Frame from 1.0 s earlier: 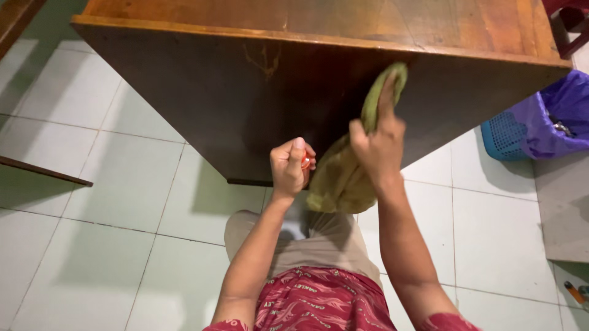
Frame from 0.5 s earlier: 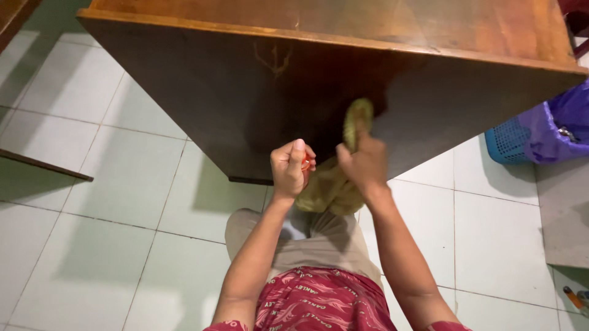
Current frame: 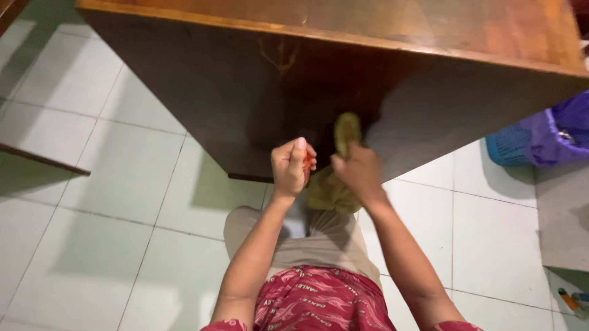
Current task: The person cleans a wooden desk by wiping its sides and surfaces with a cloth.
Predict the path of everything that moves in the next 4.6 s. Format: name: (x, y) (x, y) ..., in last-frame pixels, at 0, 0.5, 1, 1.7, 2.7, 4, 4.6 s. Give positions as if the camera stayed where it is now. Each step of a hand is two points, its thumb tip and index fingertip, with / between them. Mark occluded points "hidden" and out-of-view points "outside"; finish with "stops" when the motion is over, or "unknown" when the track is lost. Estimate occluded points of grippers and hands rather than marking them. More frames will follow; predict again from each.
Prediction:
olive-green cloth: (336, 173) (327, 174) (332, 168) (341, 168) (341, 180) (340, 155) (336, 172)
small red-orange bottle: (306, 163) (302, 162) (303, 164) (280, 179) (301, 175) (305, 160) (313, 163)
left hand: (300, 141)/(313, 156) (294, 143)/(307, 157) (294, 145)/(309, 159) (269, 159)/(286, 173) (302, 157)/(308, 175) (299, 139)/(310, 156) (309, 143)/(318, 160)
right hand: (332, 153)/(344, 141) (321, 156)/(333, 143) (320, 164)/(323, 137) (337, 143)/(348, 139) (341, 163)/(343, 138) (329, 143)/(337, 115) (332, 150)/(328, 119)

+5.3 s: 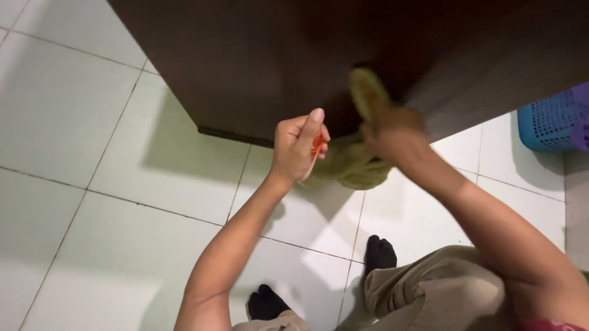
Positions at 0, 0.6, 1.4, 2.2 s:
olive-green cloth: (359, 147) (369, 148) (368, 130) (350, 153)
right hand: (366, 128)/(363, 82) (371, 133)/(379, 106) (356, 112)/(364, 62) (357, 139)/(342, 106)

